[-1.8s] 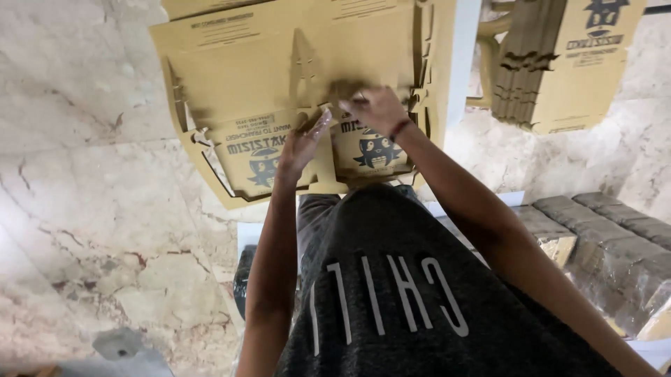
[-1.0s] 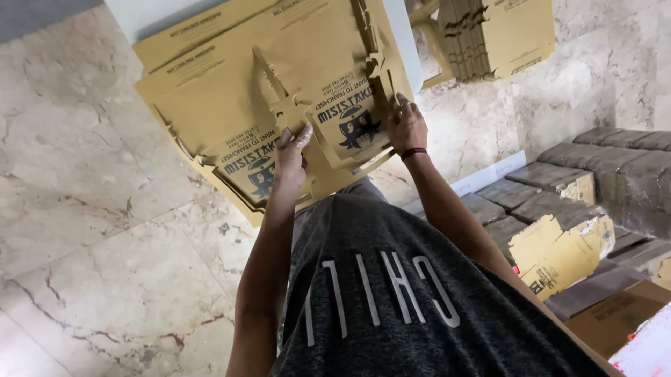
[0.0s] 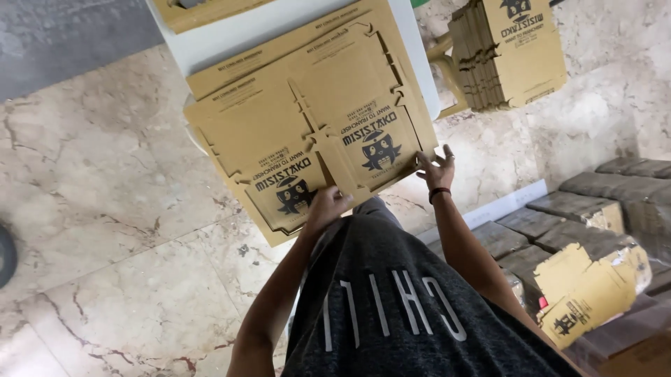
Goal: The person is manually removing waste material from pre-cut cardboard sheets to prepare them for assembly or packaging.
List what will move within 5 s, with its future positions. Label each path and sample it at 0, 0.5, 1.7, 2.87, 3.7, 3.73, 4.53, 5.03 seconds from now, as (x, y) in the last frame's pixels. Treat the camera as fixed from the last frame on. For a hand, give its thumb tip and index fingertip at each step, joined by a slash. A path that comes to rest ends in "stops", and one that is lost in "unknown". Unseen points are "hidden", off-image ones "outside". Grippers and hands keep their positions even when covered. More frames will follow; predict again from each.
large printed die-cut cardboard sheets: (317, 133) (319, 137) (320, 147) (348, 165) (367, 148) (369, 148) (325, 128) (326, 128)
left hand: (357, 201)/(349, 197) (329, 227)/(324, 224) (227, 142)/(218, 142) (334, 248)/(326, 240) (349, 226)/(356, 235) (337, 226)/(337, 232) (273, 225)/(260, 224) (275, 224)/(257, 225)
right hand: (418, 151)/(448, 145) (446, 150)/(448, 150) (357, 199)/(357, 198) (393, 142)/(397, 116) (453, 178)/(451, 171) (454, 178)/(452, 171) (427, 148)/(435, 150) (432, 147)/(433, 145)

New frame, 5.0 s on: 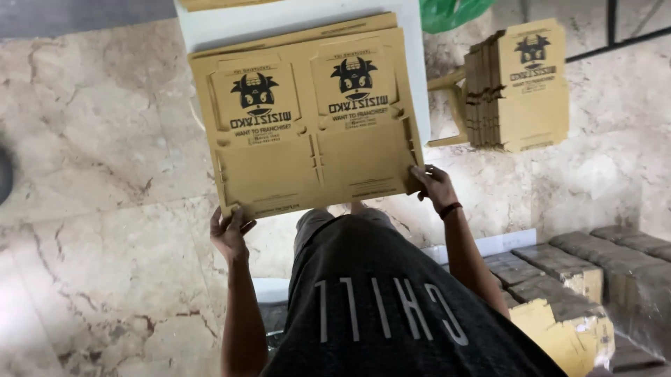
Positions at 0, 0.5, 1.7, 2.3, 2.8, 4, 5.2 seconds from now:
left hand: (239, 205)/(224, 202) (251, 209)/(235, 205) (191, 78)/(170, 58) (219, 69)/(211, 51) (200, 60)/(210, 53) (213, 152)/(193, 144) (406, 165)/(378, 119)
right hand: (410, 169)/(414, 168) (409, 162)/(414, 163) (402, 162)/(412, 165) (401, 160)/(410, 165) (401, 161)/(409, 166) (404, 162)/(413, 165) (403, 176)/(407, 181)

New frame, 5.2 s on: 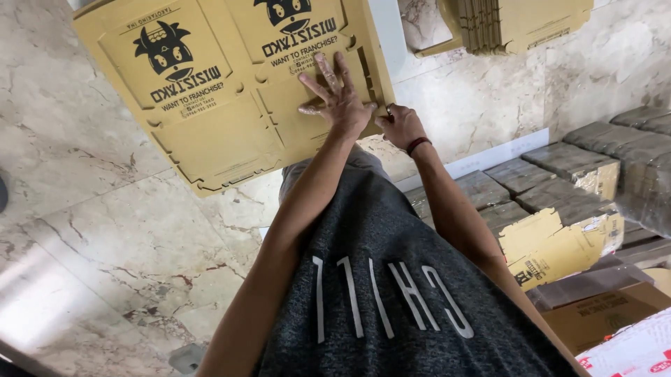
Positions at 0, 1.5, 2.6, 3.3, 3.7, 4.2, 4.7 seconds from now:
left hand: (381, 102)/(335, 54) (356, 113)/(343, 58) (349, 119)/(348, 65) (325, 125)/(339, 109) (292, 119)/(338, 117) (295, 124)/(335, 115) (296, 119)/(332, 103)
right hand: (379, 118)/(384, 123) (376, 112)/(375, 124) (370, 117)/(375, 138) (319, 141)/(318, 155) (315, 139)/(317, 161) (312, 141)/(315, 162) (289, 152)/(284, 165)

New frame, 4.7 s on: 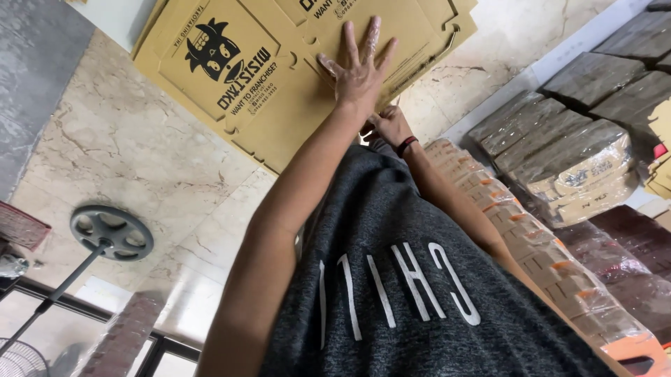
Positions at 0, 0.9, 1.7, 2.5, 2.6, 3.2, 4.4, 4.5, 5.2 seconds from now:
large printed die-cut cardboard sheets: (301, 47) (314, 51) (312, 54) (305, 33) (309, 26) (312, 19) (302, 26) (303, 27) (292, 8)
left hand: (363, 75)/(397, 38) (367, 91)/(399, 36) (360, 79)/(399, 31) (359, 67)/(402, 23) (363, 65)/(397, 26) (443, 45)/(440, 35) (445, 50)/(442, 34) (449, 52)/(442, 33) outside
right hand: (366, 115)/(364, 130) (370, 95)/(386, 111) (373, 94)/(380, 117) (405, 75)/(396, 85) (426, 57)/(411, 69) outside outside outside outside/(443, 5)

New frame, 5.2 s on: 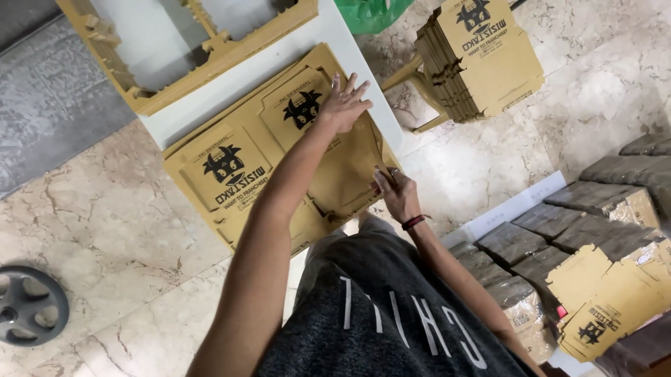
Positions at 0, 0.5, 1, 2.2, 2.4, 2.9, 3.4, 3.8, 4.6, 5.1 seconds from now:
printed cardboard box blanks: hidden hidden (337, 141) (337, 141) (332, 142) (334, 138) (473, 163) (597, 154) (510, 36) (493, 41)
left hand: (347, 118)/(372, 101) (341, 105)/(353, 98) (320, 76)/(335, 65) (367, 202)/(363, 201) (360, 204)/(357, 201) (351, 213)/(348, 212) (392, 218)/(374, 174) (449, 118)/(428, 89) outside outside
right hand: (372, 173)/(372, 177) (385, 174)/(385, 176) (373, 188)/(379, 191) (422, 167)/(416, 176) (394, 186)/(391, 192) (372, 177)/(372, 183) (531, 180)/(535, 171) (640, 163)/(645, 184) (546, 76)/(545, 94) (534, 68)/(541, 65)

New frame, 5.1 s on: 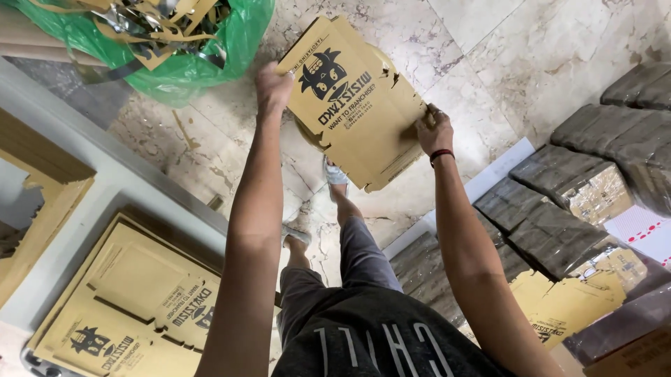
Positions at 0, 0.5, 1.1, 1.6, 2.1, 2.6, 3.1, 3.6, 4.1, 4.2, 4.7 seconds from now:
large printed die-cut cardboard sheets: (142, 323) (142, 323) (142, 323) (170, 325) (143, 353) (151, 339) (146, 344) stops
printed cardboard box blanks: (354, 108) (356, 112) (390, 111) (390, 111) (390, 111) (390, 111) hidden hidden hidden hidden hidden
left hand: (290, 77)/(280, 67) (329, 140)/(302, 144) (358, 216)/(337, 195) outside outside (201, 356)/(147, 353) (193, 362)/(151, 342) (207, 354)/(163, 335) (197, 360)/(163, 337) (197, 359)/(166, 336) outside/(165, 358)
right hand: (419, 120)/(430, 108) (404, 105)/(418, 95) (449, 134)/(469, 126) (296, 317)/(296, 313) (205, 376)/(211, 364) (207, 367)/(216, 366) outside/(206, 364) (194, 374)/outside outside/(192, 375) outside/(189, 373) (202, 364)/(214, 360)

